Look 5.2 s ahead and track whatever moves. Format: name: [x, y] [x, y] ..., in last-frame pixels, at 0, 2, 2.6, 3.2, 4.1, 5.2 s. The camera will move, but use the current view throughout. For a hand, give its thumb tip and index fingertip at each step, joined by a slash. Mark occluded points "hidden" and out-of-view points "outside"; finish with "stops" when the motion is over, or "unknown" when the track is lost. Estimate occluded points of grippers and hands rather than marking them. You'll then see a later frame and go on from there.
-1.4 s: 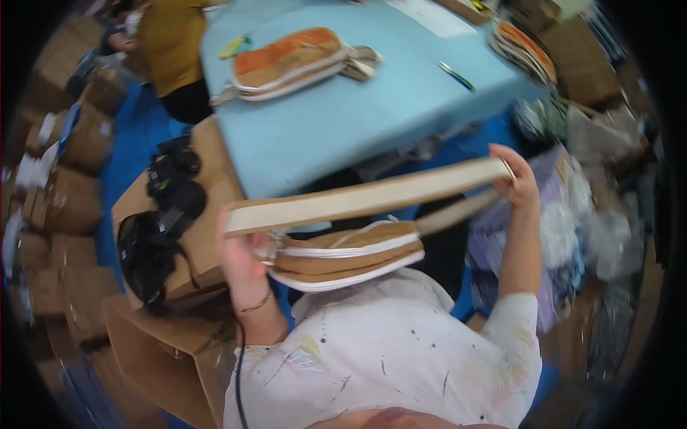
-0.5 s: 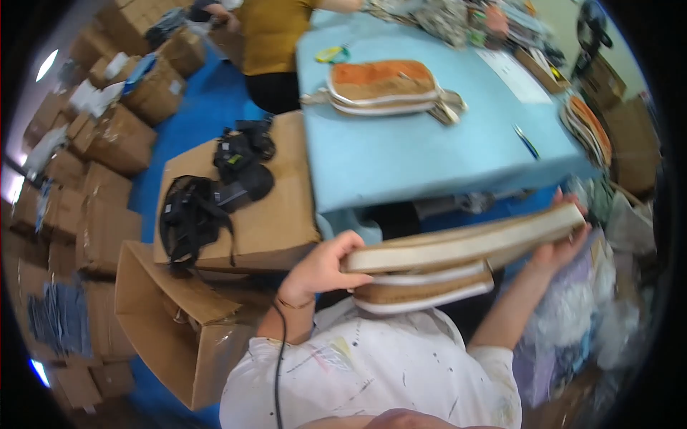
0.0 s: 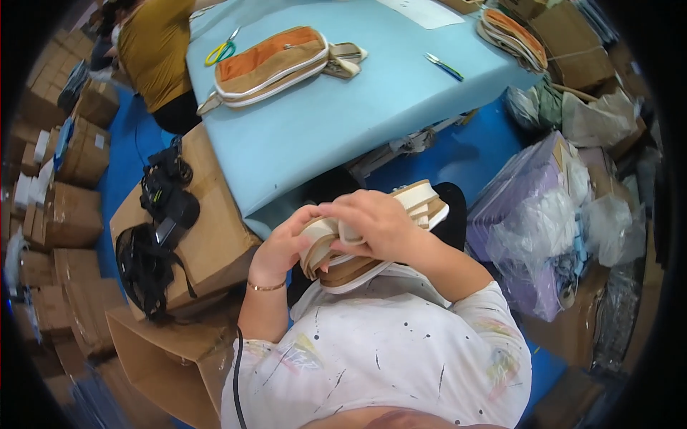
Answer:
tan and orange zip bag with cream strap: [376, 241] [377, 266] [381, 268] [380, 267] [370, 262] [397, 262]
left hand: [313, 238]/[325, 212] [419, 259]/[422, 252] [421, 253]/[416, 234] [419, 260]/[421, 250] [425, 271]/[438, 215] [408, 237]/[418, 200]
right hand: [340, 240]/[331, 199] [436, 270]/[434, 242] [437, 268]/[434, 237] [432, 271]/[427, 240] [425, 270]/[417, 239] [478, 194]/[476, 196]

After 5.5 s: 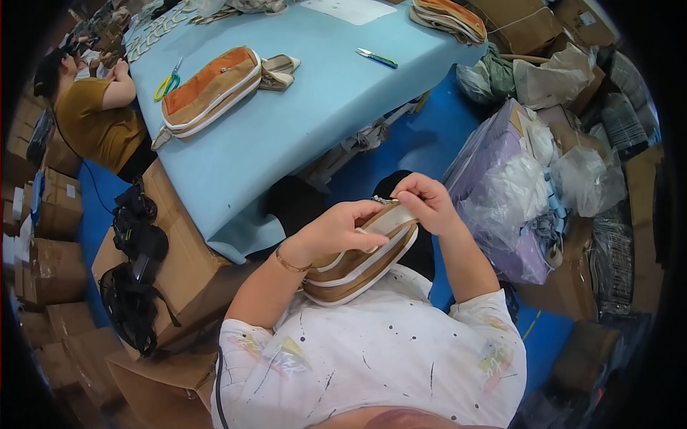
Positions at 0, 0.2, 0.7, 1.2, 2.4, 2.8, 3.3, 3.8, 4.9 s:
tan and orange zip bag with cream strap: [360, 261] [360, 252] [358, 248] [353, 252] [388, 237] [372, 255] [370, 231] [358, 239] [357, 238]
left hand: [382, 245]/[388, 209] [381, 229]/[388, 217] [384, 239]/[389, 227] [389, 247]/[405, 221] [284, 299]/[331, 254] [326, 266]/[352, 255] [361, 254]/[380, 252] [357, 270]/[376, 244] [349, 290]/[348, 285]
right hand: [402, 195]/[398, 195] [403, 204]/[402, 197] [426, 229]/[430, 229] [394, 252]/[385, 214] [547, 140]/[523, 119] [547, 137]/[524, 124] [363, 303]/[356, 272] [399, 242]/[385, 216] [380, 290]/[368, 272]

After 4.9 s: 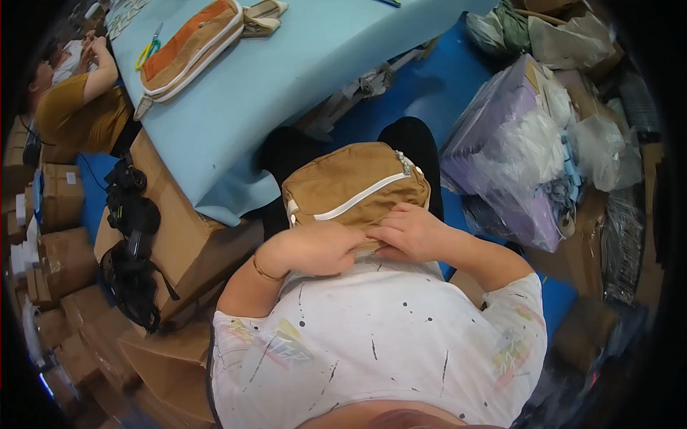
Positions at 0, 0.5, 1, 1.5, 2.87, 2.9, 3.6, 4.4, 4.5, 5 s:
tan and orange zip bag with cream strap: [356, 195] [343, 198] [336, 192] [332, 175] [340, 172] [340, 171] [334, 169] [320, 174] [324, 172] [319, 168]
small white paper strip: hidden hidden hidden hidden hidden hidden [486, 188] [430, 191] [419, 191] [347, 196]
left hand: [349, 255]/[348, 249] [331, 259]/[339, 229] [308, 207]/[303, 188] [335, 201]/[336, 204] [320, 214]/[322, 189] unknown
right hand: [383, 254]/[370, 234] [389, 236]/[390, 228] [372, 211]/[362, 209] [351, 199]/[349, 191] [494, 170]/[496, 167] [492, 168]/[493, 165] [475, 191]/[482, 189] [355, 197]/[352, 197] [350, 198]/[344, 198] [341, 203]/[337, 205]

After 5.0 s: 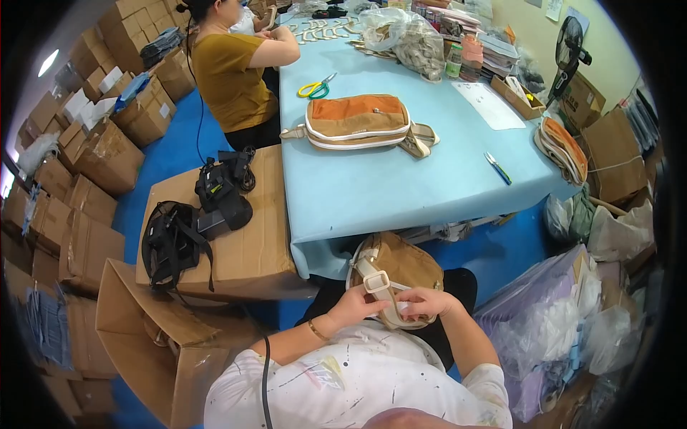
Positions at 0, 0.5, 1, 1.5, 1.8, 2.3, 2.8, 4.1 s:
tan and orange zip bag with cream strap: [397, 277] [422, 291] [450, 278] [414, 280] [420, 290] [426, 295] stops
small white paper strip: [405, 308] [442, 279] [476, 271] [428, 276] [443, 322] [437, 325] [438, 327] [446, 331]
left hand: [387, 305]/[388, 293] [441, 285]/[448, 262] [467, 300]/[481, 273] [430, 302]/[439, 292] [435, 322]/[439, 318] [433, 340]/[441, 332] [434, 334]/[444, 325] [433, 336]/[453, 330]
right hand: [399, 310]/[392, 310] [458, 297]/[453, 284] [469, 284]/[473, 266] [434, 303]/[428, 295] [453, 337]/[458, 323] [433, 338]/[441, 322] [438, 335]/[443, 328] [443, 335]/[442, 332]

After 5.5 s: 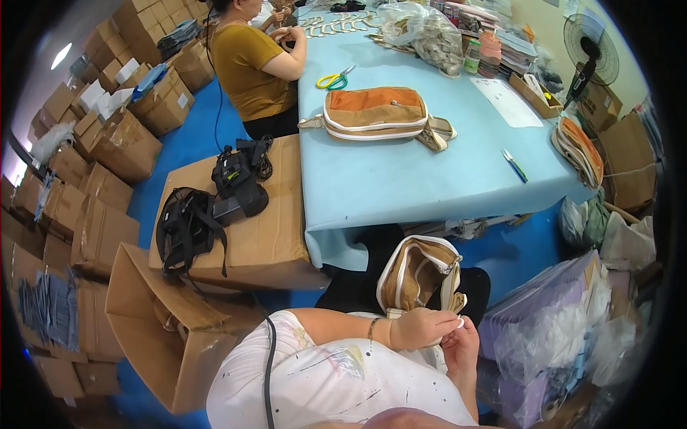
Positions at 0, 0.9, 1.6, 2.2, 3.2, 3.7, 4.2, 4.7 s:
tan and orange zip bag with cream strap: [421, 279] [432, 289] [427, 304] [423, 311] [433, 299] stops
small white paper strip: [459, 322] [470, 328] [429, 343] [425, 350] [426, 342] [431, 340] [424, 347] [423, 346]
left hand: [449, 329]/[459, 323] [456, 331]/[464, 332] [420, 339]/[428, 342] [418, 342]/[424, 341] [416, 346]/[428, 345] [419, 341]/[429, 339] [416, 350]/[425, 343] [411, 347]/[417, 345]
right hand: [456, 323]/[459, 323] [447, 281]/[445, 260] [449, 344]/[469, 306] [430, 347]/[434, 343] [431, 338]/[434, 334] [436, 337]/[439, 336] [426, 342]/[430, 339] [430, 341]/[433, 340]

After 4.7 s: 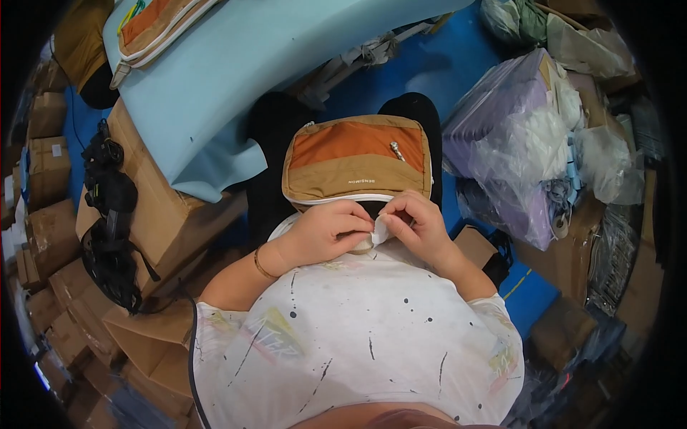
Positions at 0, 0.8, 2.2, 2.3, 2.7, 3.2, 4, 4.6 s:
left hand: [365, 240]/[371, 232] [374, 253]/[378, 239] [379, 241]/[373, 234] [379, 240]/[373, 233] [373, 240]/[373, 230] [380, 231]/[375, 209] [368, 239]/[371, 203] [369, 248]/[388, 181]
right hand: [385, 220]/[388, 216] [369, 235]/[372, 231] [384, 210]/[390, 209] [388, 204]/[393, 204] [389, 210]/[397, 210] [377, 222]/[383, 218] [386, 229]/[388, 213] [382, 243]/[383, 228]

